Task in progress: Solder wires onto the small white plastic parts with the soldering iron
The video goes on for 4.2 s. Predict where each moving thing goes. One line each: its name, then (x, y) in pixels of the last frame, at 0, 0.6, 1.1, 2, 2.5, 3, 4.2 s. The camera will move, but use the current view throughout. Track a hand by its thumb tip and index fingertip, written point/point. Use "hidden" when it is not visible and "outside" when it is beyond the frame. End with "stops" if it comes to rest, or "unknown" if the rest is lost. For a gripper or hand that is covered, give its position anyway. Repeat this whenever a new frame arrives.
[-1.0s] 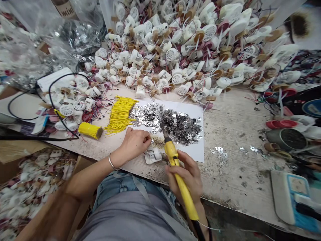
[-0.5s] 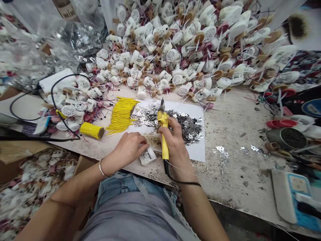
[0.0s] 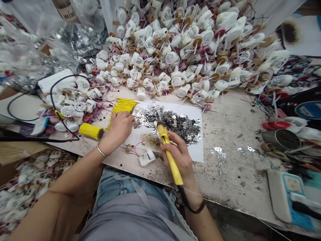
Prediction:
yellow soldering iron: (170, 155) (200, 185) (200, 181) (196, 192) (191, 189) (194, 181) (182, 165)
short yellow wire: hidden (140, 125) (139, 125) (137, 126) hidden hidden (159, 145)
left hand: (133, 121)/(133, 123) (152, 137)/(153, 141) (152, 137)/(152, 142) (154, 138)/(153, 141) (154, 138)/(153, 142) (152, 136)/(151, 137) (153, 146)/(157, 142)
right hand: (164, 150)/(160, 147) (185, 174)/(188, 165) (188, 173)/(190, 162) (183, 180)/(186, 171) (182, 178)/(182, 169) (182, 172)/(205, 168) (164, 152)/(173, 163)

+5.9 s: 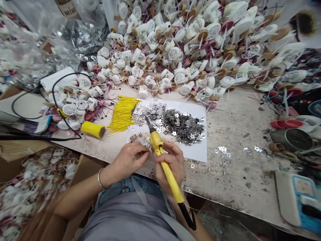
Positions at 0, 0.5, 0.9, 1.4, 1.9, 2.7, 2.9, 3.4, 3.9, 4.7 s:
yellow soldering iron: (165, 164) (188, 205) (183, 203) (187, 201) (158, 156) (173, 161) (176, 164) (185, 170) (175, 164) (173, 156)
white plastic part with wires: (143, 92) (143, 92) (143, 92) (143, 92) (143, 92) (143, 92) (143, 92) (146, 77) (154, 150) (154, 148)
left hand: (148, 152)/(150, 155) (144, 153)/(145, 155) (143, 151)/(145, 155) (144, 151)/(145, 156) (144, 153)/(145, 153) (94, 164)/(94, 158) (144, 120)/(140, 122) (144, 84)/(145, 72) (151, 156)/(160, 143) (140, 151)/(141, 152)
right hand: (157, 155)/(157, 159) (184, 204)/(181, 195) (182, 201)/(175, 190) (183, 197)/(184, 188) (152, 151)/(150, 152) (162, 151)/(163, 157) (165, 154)/(166, 161) (174, 158)/(176, 166) (165, 154)/(168, 161) (161, 148)/(163, 151)

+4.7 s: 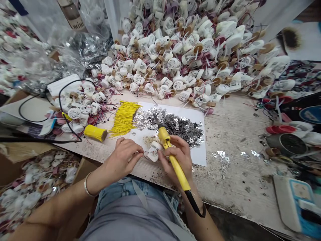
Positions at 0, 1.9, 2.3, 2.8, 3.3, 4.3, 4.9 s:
yellow soldering iron: (173, 159) (203, 202) (171, 164) (182, 174) (191, 188) (189, 182) (185, 155)
white plastic part with wires: (154, 151) (162, 153) (159, 153) (157, 157) (155, 158) (155, 159) (159, 161)
left hand: (141, 154)/(142, 155) (156, 157)/(154, 161) (155, 158)/(153, 159) (153, 143)/(152, 145) (151, 144)/(149, 149) (152, 144)/(150, 149) (156, 144)/(154, 145)
right hand: (161, 151)/(163, 154) (194, 197)/(208, 186) (166, 157)/(163, 159) (171, 164)/(172, 169) (180, 180)/(180, 168) (177, 174)/(178, 167) (178, 150)/(175, 148)

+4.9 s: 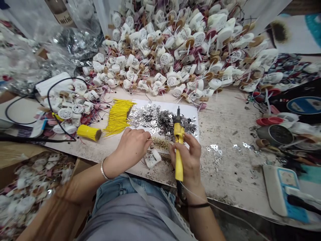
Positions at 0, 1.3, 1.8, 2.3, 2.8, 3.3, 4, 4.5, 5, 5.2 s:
yellow soldering iron: (179, 151) (183, 171) (186, 174) (188, 174) (173, 155) (182, 156) (201, 192) (196, 193) (198, 194) (198, 187)
short yellow wire: hidden hidden (134, 118) (138, 124) (154, 144) (162, 140) (159, 137) (160, 136) hidden hidden
left hand: (151, 142)/(149, 143) (129, 120)/(130, 123) (134, 121)/(135, 124) (137, 127)/(141, 127) (148, 145)/(156, 144) (159, 149)/(166, 140) (155, 138)/(155, 143) (157, 137)/(154, 141) stops
right hand: (172, 146)/(169, 144) (172, 160)/(173, 163) (175, 163)/(176, 165) (175, 162)/(182, 159) (160, 145)/(163, 148) (165, 143)/(173, 149) (190, 181)/(192, 172) (186, 182)/(189, 172) (187, 182)/(190, 173) (185, 176)/(207, 170)

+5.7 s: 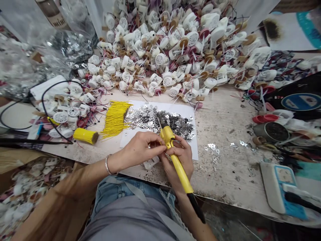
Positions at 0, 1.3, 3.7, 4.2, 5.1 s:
yellow soldering iron: (175, 159) (167, 164) (168, 169) (164, 167) (149, 143)
white plastic part with wires: (150, 162) (149, 146) (146, 151) (145, 156) hidden
left hand: (164, 147)/(164, 149) (145, 154)/(148, 147) (137, 154)/(140, 160) (143, 165)/(147, 146) (93, 195)/(103, 186)
right hand: (162, 151)/(166, 155) (151, 152)/(156, 156) (161, 170)/(157, 166) (155, 160)/(156, 166) (146, 142)/(141, 139)

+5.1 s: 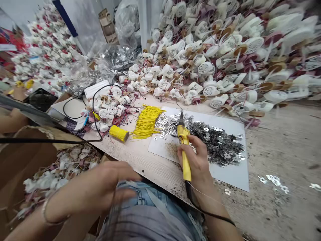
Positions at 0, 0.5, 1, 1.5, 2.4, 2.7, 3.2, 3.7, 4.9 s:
yellow soldering iron: (185, 153) (188, 156) (193, 160) (218, 171) (224, 186) (230, 193) (234, 202) (210, 177) (222, 189)
white plastic part with wires: hidden hidden hidden hidden (201, 85) (199, 87) (198, 77) (186, 153) (180, 161)

